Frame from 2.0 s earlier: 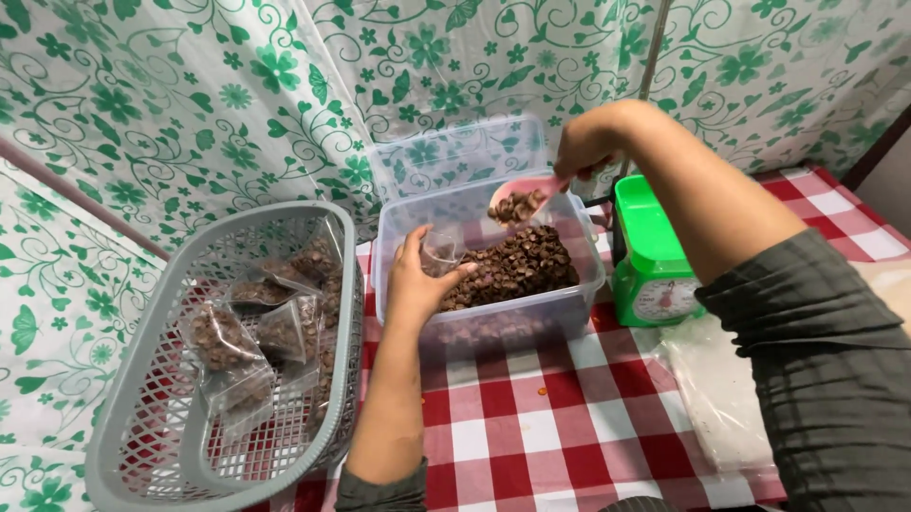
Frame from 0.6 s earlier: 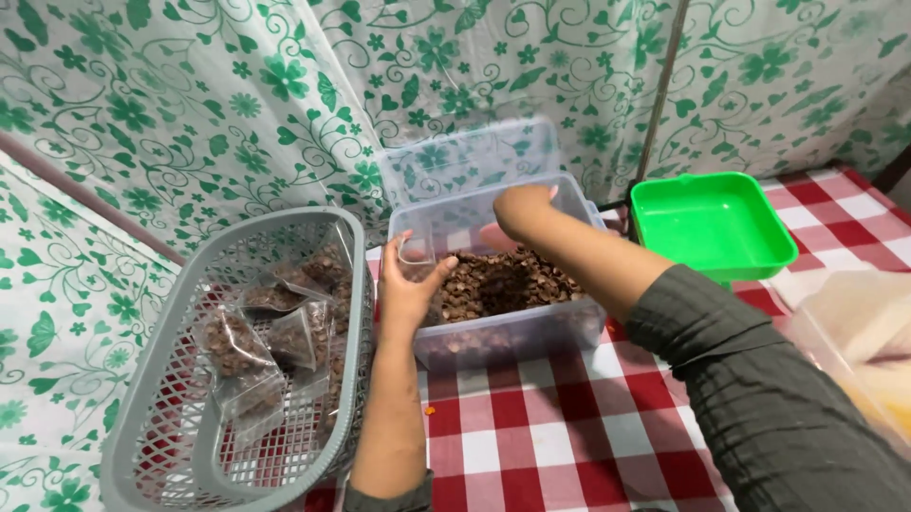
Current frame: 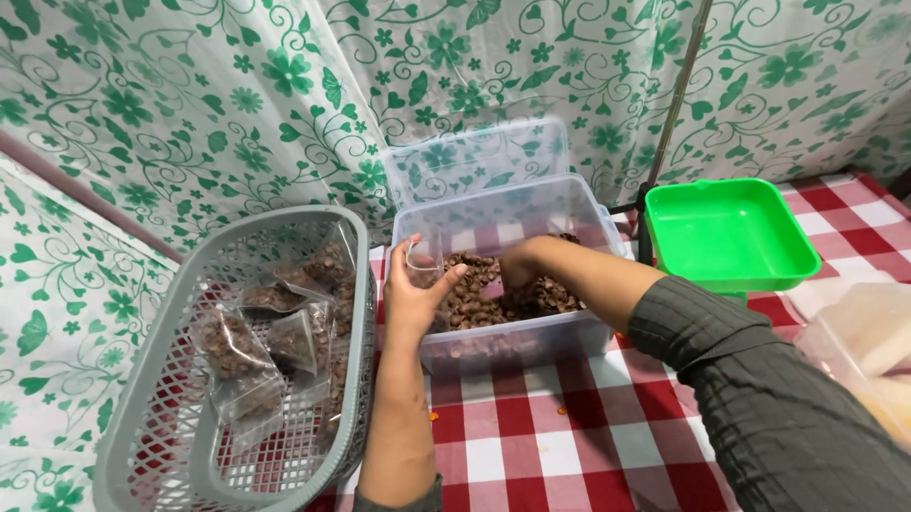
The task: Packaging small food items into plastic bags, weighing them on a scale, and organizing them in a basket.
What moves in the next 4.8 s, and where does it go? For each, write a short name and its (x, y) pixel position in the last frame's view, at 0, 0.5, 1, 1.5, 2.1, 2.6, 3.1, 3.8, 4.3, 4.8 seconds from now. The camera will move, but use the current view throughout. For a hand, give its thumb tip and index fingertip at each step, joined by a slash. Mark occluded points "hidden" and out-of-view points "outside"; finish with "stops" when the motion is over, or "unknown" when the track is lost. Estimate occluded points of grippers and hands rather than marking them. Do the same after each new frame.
pink plastic scoop: (494, 289) (497, 288) (546, 201) (515, 200) (503, 120) (498, 256) (503, 287) (466, 200) (433, 206) (508, 247)
small clear bag of brown snacks: (426, 263) (431, 269) (479, 270) (491, 257) (468, 261) (418, 277) (425, 278) (432, 283) (429, 279) (418, 283)
left hand: (467, 269)/(419, 239) (471, 273)/(424, 242) (506, 287)/(464, 236) (521, 273)/(475, 227) (506, 259)/(458, 226) (461, 274)/(413, 244) (466, 279)/(419, 247) (468, 283)/(425, 248) (466, 285)/(420, 246) (454, 269)/(408, 245)
right hand: (517, 286)/(514, 283) (527, 267)/(522, 264) (580, 183)/(599, 187) (527, 172)/(539, 157) (462, 186)/(490, 182) (512, 231)/(513, 227) (524, 278)/(526, 275) (505, 172)/(527, 186) (473, 163)/(468, 168) (531, 219)/(533, 220)

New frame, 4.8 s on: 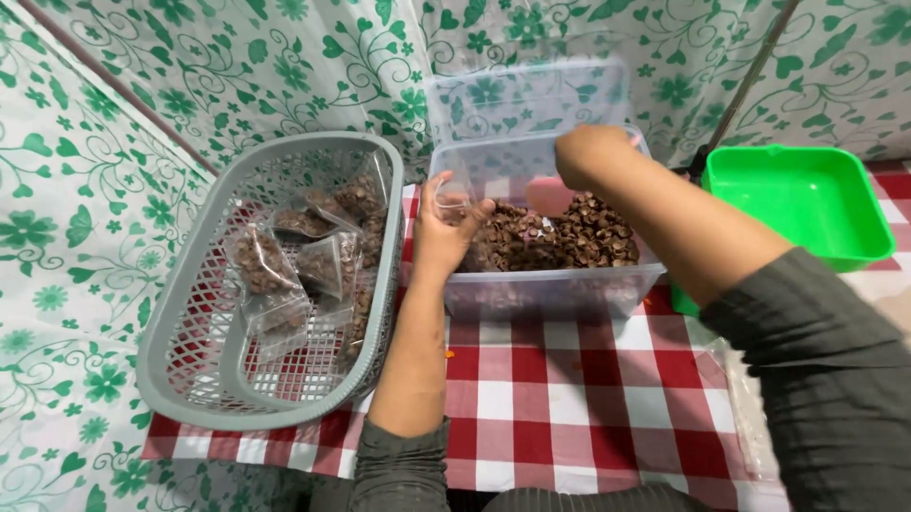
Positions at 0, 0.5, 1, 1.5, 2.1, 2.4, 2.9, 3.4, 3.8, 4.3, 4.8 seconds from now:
pink plastic scoop: (549, 195) (548, 184) (546, 172) (527, 145) (542, 130) (580, 246) (557, 260) (569, 261) (579, 262) stops
small clear bag of brown snacks: (457, 216) (461, 223) (470, 220) (489, 213) (482, 215) (467, 218) (490, 221) (622, 311) (710, 324) (880, 153) (822, 187)
left hand: (496, 205)/(450, 176) (497, 211)/(449, 179) (507, 219)/(464, 182) (522, 229)/(471, 181) (516, 223)/(474, 181) (511, 215)/(462, 176) (526, 245)/(459, 136) (675, 381)/(606, 250) (682, 431)/(582, 277) (569, 396)/(500, 300) (535, 391)/(479, 315)
right hand: (580, 167)/(582, 168) (541, 232)/(544, 231) (592, 152)/(589, 161) (563, 121)/(588, 132) (582, 110)/(586, 122) (571, 229)/(594, 226) (559, 236)/(562, 218) (647, 381)/(641, 295) (759, 307)/(745, 303) outside (895, 181)/outside

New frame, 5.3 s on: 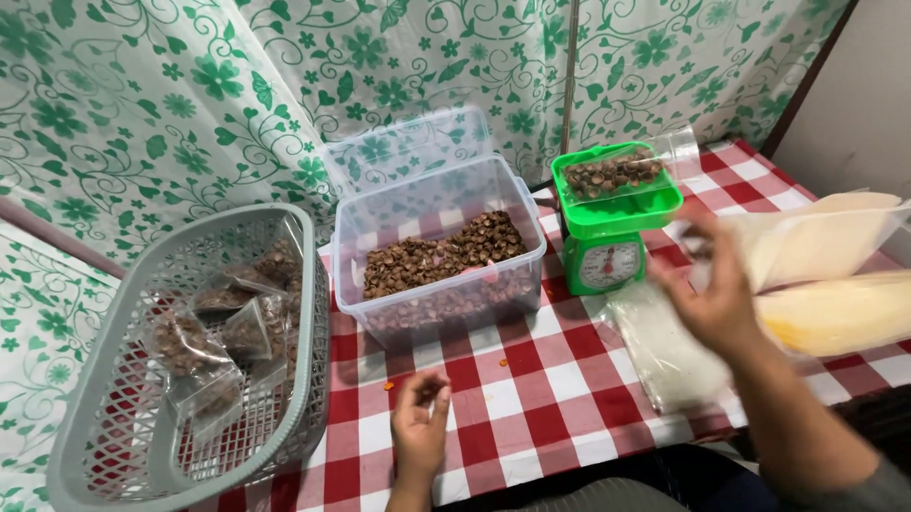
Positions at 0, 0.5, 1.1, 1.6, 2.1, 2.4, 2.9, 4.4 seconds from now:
left hand: (447, 394)/(438, 373) (513, 416)/(512, 408) (503, 410)/(509, 403) (509, 416)/(506, 402) (501, 414)/(501, 398) (501, 415)/(489, 388) (499, 415)/(492, 404) (481, 403)/(491, 395)
right hand: (649, 269)/(673, 219) (559, 401)/(550, 387) stops

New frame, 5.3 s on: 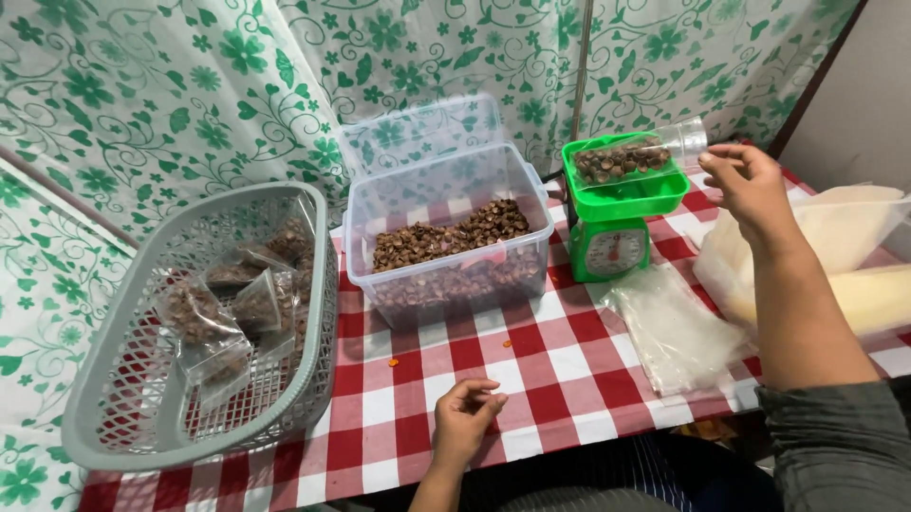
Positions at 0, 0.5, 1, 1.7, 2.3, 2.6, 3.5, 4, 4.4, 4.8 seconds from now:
small clear bag of brown snacks: (632, 156) (658, 127) (526, 404) (531, 389) (530, 393) (527, 393) (528, 394) (528, 398) (528, 393) (532, 391)
left hand: (503, 396)/(498, 386) (482, 392)/(487, 386) (501, 410)/(479, 351) (515, 384)/(519, 375) (517, 380)/(520, 381) (517, 380)/(517, 381) (520, 379)/(523, 382) (521, 381)/(524, 385) (515, 382)/(519, 380) (524, 380)/(523, 380)
right hand: (704, 153)/(709, 149) (711, 103)/(721, 109) (539, 373)/(539, 363) (530, 381)/(534, 350) (529, 386)/(539, 359) (530, 387)/(542, 364) (533, 386)/(546, 363) (533, 390)/(546, 371) (533, 387)/(544, 359) (536, 387)/(543, 355)

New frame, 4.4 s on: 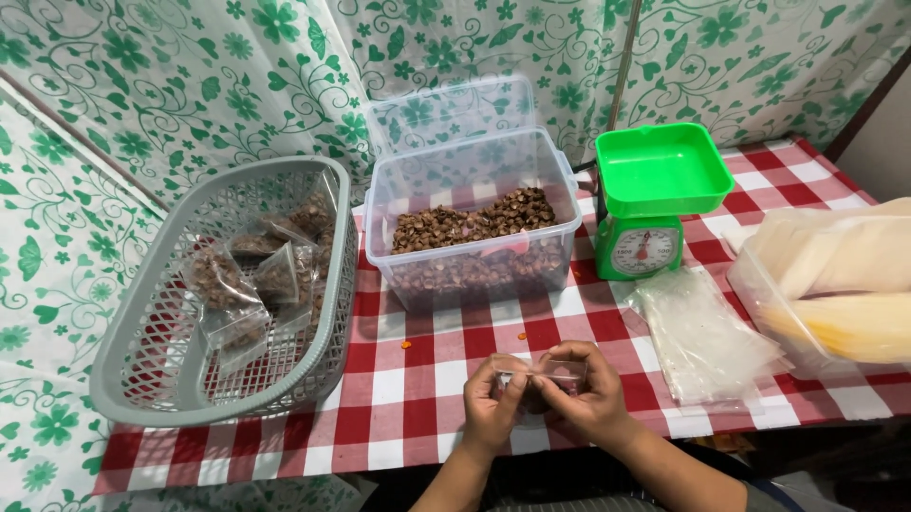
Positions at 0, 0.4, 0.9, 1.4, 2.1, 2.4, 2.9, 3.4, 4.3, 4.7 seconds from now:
small clear bag of brown snacks: (535, 387) (539, 385) (539, 384) (537, 380) (520, 395) (439, 320) (265, 213) stops
empty clear plastic bag: hidden hidden hidden hidden hidden hidden hidden hidden (679, 290) (535, 375)
left hand: (522, 375)/(526, 373) (531, 375)/(530, 374) (533, 373)/(533, 373) (507, 372)/(524, 370) (485, 396)/(472, 389) (260, 430)/(268, 407) (288, 410)/(257, 408) (399, 382)/(384, 378) (478, 365)/(467, 355) (526, 378)/(508, 346)
right hand: (539, 382)/(553, 355) (543, 382)/(553, 351) (544, 380)/(554, 352) (558, 373)/(567, 335) (519, 406)/(510, 387) (418, 292)/(396, 299) (364, 269)/(356, 215) (681, 295)/(691, 256) (684, 314)/(673, 290) (574, 377)/(557, 364)

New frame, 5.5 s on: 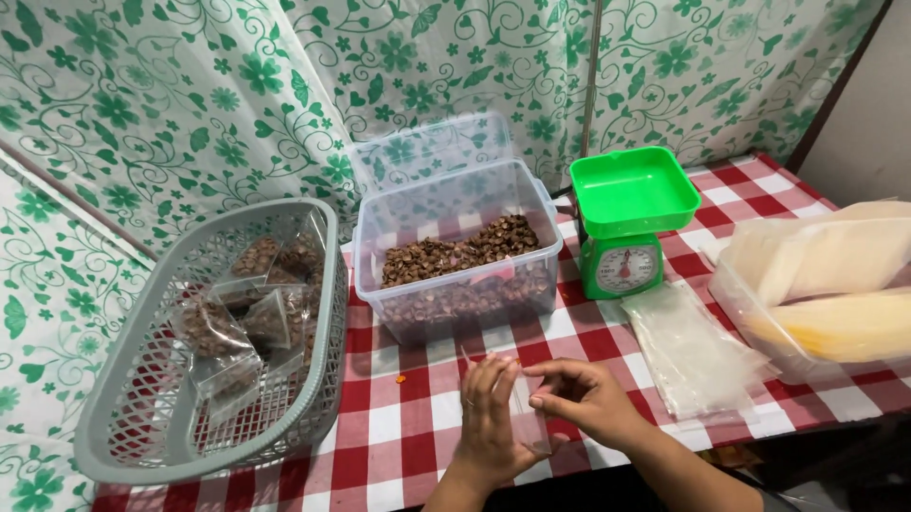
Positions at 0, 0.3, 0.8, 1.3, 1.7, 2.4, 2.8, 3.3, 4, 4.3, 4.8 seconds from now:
empty clear plastic bag: (515, 398) (509, 396) (512, 397) (516, 395) (514, 399) (501, 382) (508, 384) (531, 382) (513, 368) (514, 368) (509, 386)
left hand: (567, 442)/(512, 369) (569, 443)/(501, 361) (576, 449)/(514, 362) (580, 444)/(520, 365) (566, 432)/(536, 367) (537, 390)/(520, 361) (549, 399)/(539, 369) (503, 387)/(483, 358) (465, 384)/(450, 353) (462, 382)/(454, 360) (457, 381)/(451, 383)
right hand: (534, 402)/(525, 375) (531, 405)/(514, 379) (544, 403)/(520, 387) (550, 390)/(521, 389) (540, 412)/(531, 385) (549, 392)/(540, 382) (534, 414)/(530, 380) (558, 411)/(546, 362) (556, 399)/(549, 354) (556, 399)/(549, 356) (555, 411)/(543, 366)

